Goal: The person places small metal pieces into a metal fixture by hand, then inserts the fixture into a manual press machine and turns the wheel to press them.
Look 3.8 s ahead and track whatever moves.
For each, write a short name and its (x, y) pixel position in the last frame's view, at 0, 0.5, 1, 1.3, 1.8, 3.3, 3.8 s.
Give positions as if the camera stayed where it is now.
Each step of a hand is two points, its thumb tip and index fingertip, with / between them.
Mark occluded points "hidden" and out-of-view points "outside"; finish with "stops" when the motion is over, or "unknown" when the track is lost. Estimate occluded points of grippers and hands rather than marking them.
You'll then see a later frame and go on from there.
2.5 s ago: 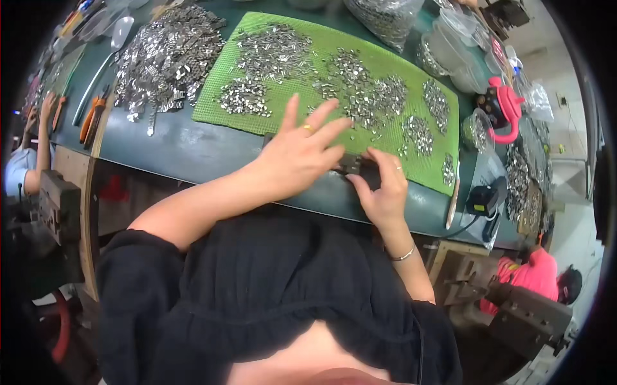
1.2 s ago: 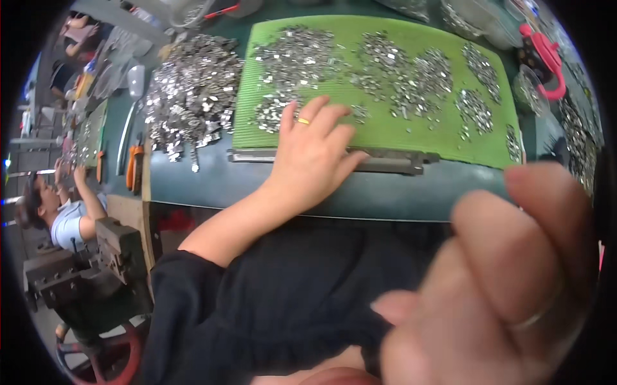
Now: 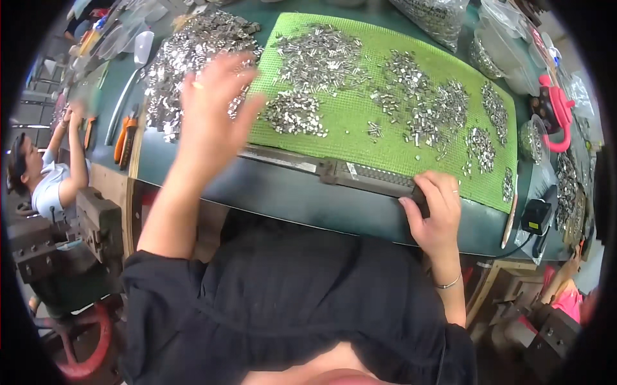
left hand: (256, 99)/(252, 74) (354, 206)/(365, 133) (306, 106)/(332, 104) (193, 69)/(307, 68) unknown
right hand: (402, 200)/(417, 179) (402, 182)/(409, 169) (356, 140)/(359, 141) (388, 163)/(395, 150) (429, 213)/(441, 204) (418, 198)/(428, 194) (382, 174)/(391, 166)

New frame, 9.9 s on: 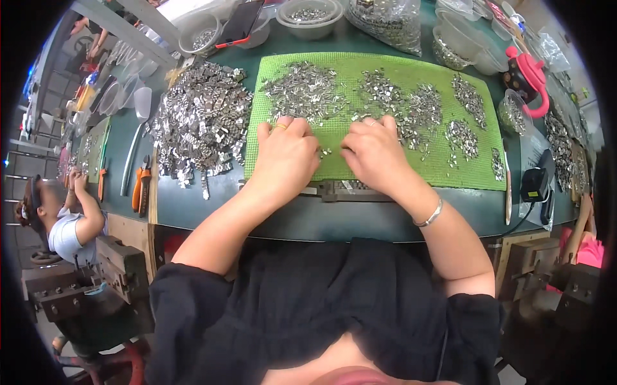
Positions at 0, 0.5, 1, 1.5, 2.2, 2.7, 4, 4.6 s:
left hand: (311, 154)/(310, 151) (323, 138)/(325, 135) (353, 184)/(352, 178) (338, 189)/(345, 169) (303, 153)/(307, 149) (313, 148)/(313, 142) (316, 143)/(317, 141) (368, 189)/(369, 184)
right hand: (350, 151)/(348, 154) (354, 153)/(347, 152) (376, 168)/(376, 166) (371, 189)/(371, 183) (335, 154)/(338, 156) (352, 151)/(348, 150) (349, 142)/(348, 145) (390, 190)/(390, 185)

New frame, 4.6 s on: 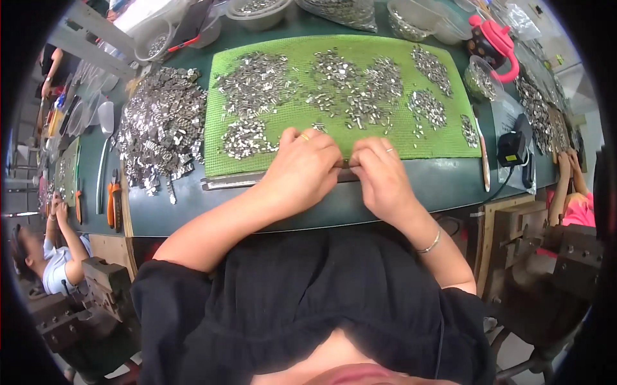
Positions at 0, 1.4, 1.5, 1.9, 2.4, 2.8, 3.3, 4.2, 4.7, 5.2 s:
left hand: (332, 172)/(333, 166) (276, 132)/(277, 130) (274, 133)/(273, 129) (274, 130)/(275, 127) (333, 168)/(336, 163) (329, 177)/(339, 169) (325, 167)/(333, 157) (400, 135)/(400, 132) (403, 132)/(401, 131) (404, 131)/(402, 131)
right hand: (355, 169)/(354, 164) (353, 180)/(353, 165) (359, 177)/(362, 162) (428, 155)/(431, 149) (416, 151)/(419, 151) (392, 158)/(390, 154) (352, 169)/(350, 164) (416, 145)/(415, 142) (413, 149)/(411, 145) (416, 149)/(415, 148)

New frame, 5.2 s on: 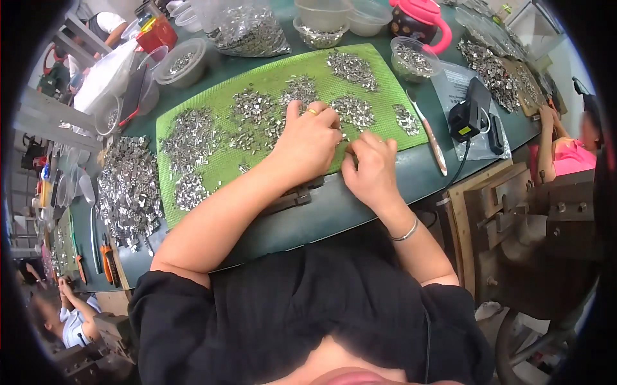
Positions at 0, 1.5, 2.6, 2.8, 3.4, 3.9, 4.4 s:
left hand: (332, 143)/(332, 143) (280, 208)/(281, 201) (251, 173)/(250, 168) (261, 170)/(257, 164) (263, 196)/(257, 193) (269, 185)/(268, 174) (270, 173)/(268, 169)
right hand: (352, 155)/(350, 155) (298, 196)/(292, 191) (407, 123)/(406, 122) (403, 136)/(400, 133) (400, 136)/(402, 136) (309, 192)/(304, 188) (305, 188)/(302, 182)

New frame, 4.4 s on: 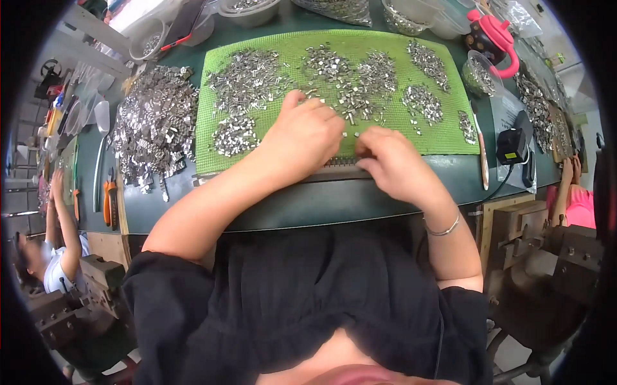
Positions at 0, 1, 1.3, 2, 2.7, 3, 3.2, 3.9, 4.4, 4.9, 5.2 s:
small silver metal piece: hidden (343, 135) (343, 135) (343, 135) (324, 162) hidden hidden hidden hidden hidden hidden
left hand: (331, 138)/(331, 133) (328, 140)/(328, 135) (335, 136)/(332, 128) (330, 131)/(327, 125) (313, 169)/(318, 161) (316, 183)/(321, 160) (316, 182)/(320, 162) (317, 116)/(312, 114) (311, 167)/(314, 161) stops
right hand: (364, 163)/(363, 156) (364, 140)/(362, 137) (355, 133)/(356, 133) (352, 154)/(352, 148) (348, 163)/(348, 157) (345, 166)/(341, 153) (342, 164)/(344, 157) (339, 122)/(340, 125) (358, 160)/(358, 155) (351, 164)/(353, 158) (356, 168)/(354, 161)

